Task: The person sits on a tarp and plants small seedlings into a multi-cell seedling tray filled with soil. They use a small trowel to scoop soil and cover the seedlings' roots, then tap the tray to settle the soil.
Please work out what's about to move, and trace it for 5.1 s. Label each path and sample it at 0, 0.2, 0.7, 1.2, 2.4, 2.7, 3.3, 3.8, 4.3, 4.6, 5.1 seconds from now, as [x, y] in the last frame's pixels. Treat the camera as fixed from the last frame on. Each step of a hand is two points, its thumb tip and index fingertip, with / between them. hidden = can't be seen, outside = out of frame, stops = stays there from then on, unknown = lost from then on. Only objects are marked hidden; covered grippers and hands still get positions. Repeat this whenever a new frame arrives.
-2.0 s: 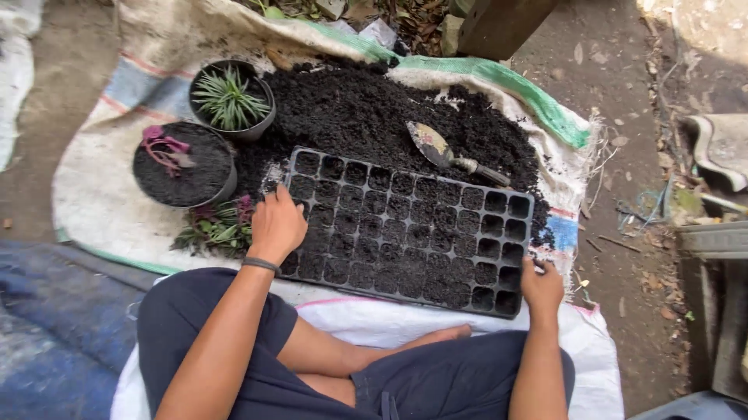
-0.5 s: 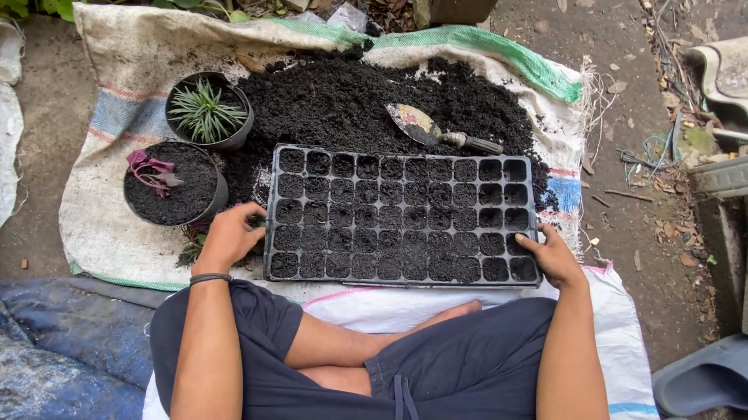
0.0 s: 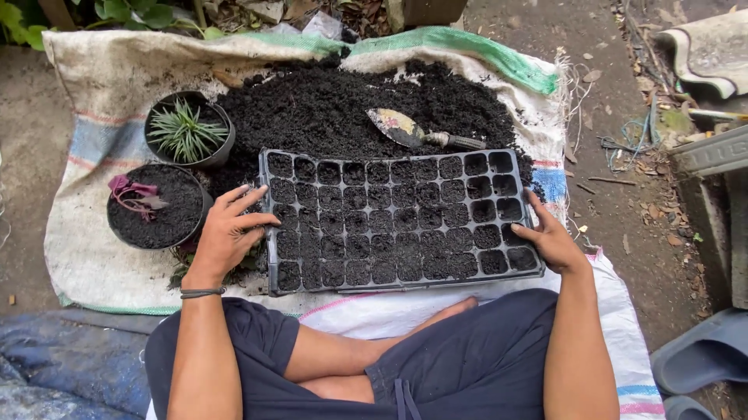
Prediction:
black plastic seedling tray: [397, 222] [396, 219] [401, 225] [404, 212] [401, 180] [401, 167] [392, 195] [386, 204] stops
left hand: [265, 228]/[277, 222] [267, 217]/[272, 213] [258, 204]/[256, 195] [250, 200]/[250, 177] [243, 170]/[245, 179] [237, 170]/[244, 175] [263, 176]/[267, 179] [256, 180]/[260, 184] [245, 177]/[253, 184] [246, 178]/[253, 185] [252, 178]/[257, 183]
right hand: [515, 227]/[528, 193] [518, 229]/[514, 212] [545, 215]/[535, 202] [558, 189]/[545, 191] [569, 173]/[555, 174] [571, 158]/[552, 163] [534, 161]/[519, 179] [524, 168]/[515, 183] [533, 169]/[523, 181] [532, 168]/[520, 185] [525, 167]/[514, 185]

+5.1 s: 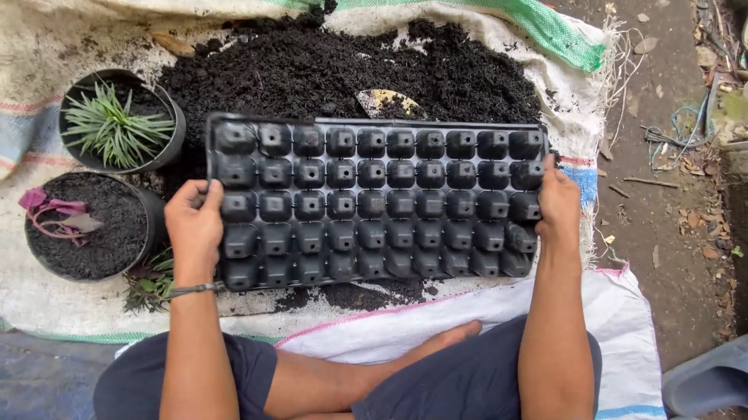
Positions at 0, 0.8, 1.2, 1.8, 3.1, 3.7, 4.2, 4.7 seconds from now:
black plastic seedling tray: [380, 201] [381, 198] [383, 210] [384, 202] [408, 193] [385, 191] [384, 185] [392, 162]
left hand: [214, 183]/[221, 188] [211, 179]/[215, 184] [212, 180]/[214, 182] [214, 179]/[219, 181] [118, 197]/[119, 174] [198, 214]/[190, 179] [193, 180]/[176, 152] [384, 227]/[370, 182]
right hand: [549, 154]/[534, 173] [557, 156]/[544, 172] [548, 160]/[539, 174] [550, 160]/[534, 177] [675, 235]/[646, 181] [549, 193]/[567, 138] [539, 178]/[540, 162] [536, 161]/[542, 153]

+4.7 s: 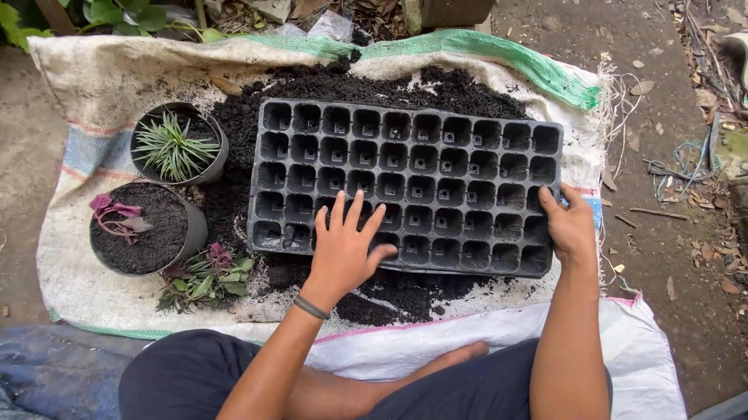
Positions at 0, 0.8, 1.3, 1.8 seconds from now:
black plastic seedling tray: [406, 189] [398, 189] [537, 136] [539, 148]
left hand: [396, 248]/[383, 205] [369, 201]/[376, 201] [485, 142]/[490, 120] [350, 235]/[344, 226]
right hand: [546, 189]/[553, 183] [416, 204]/[418, 202] [541, 171]/[552, 173] [534, 168]/[555, 161]

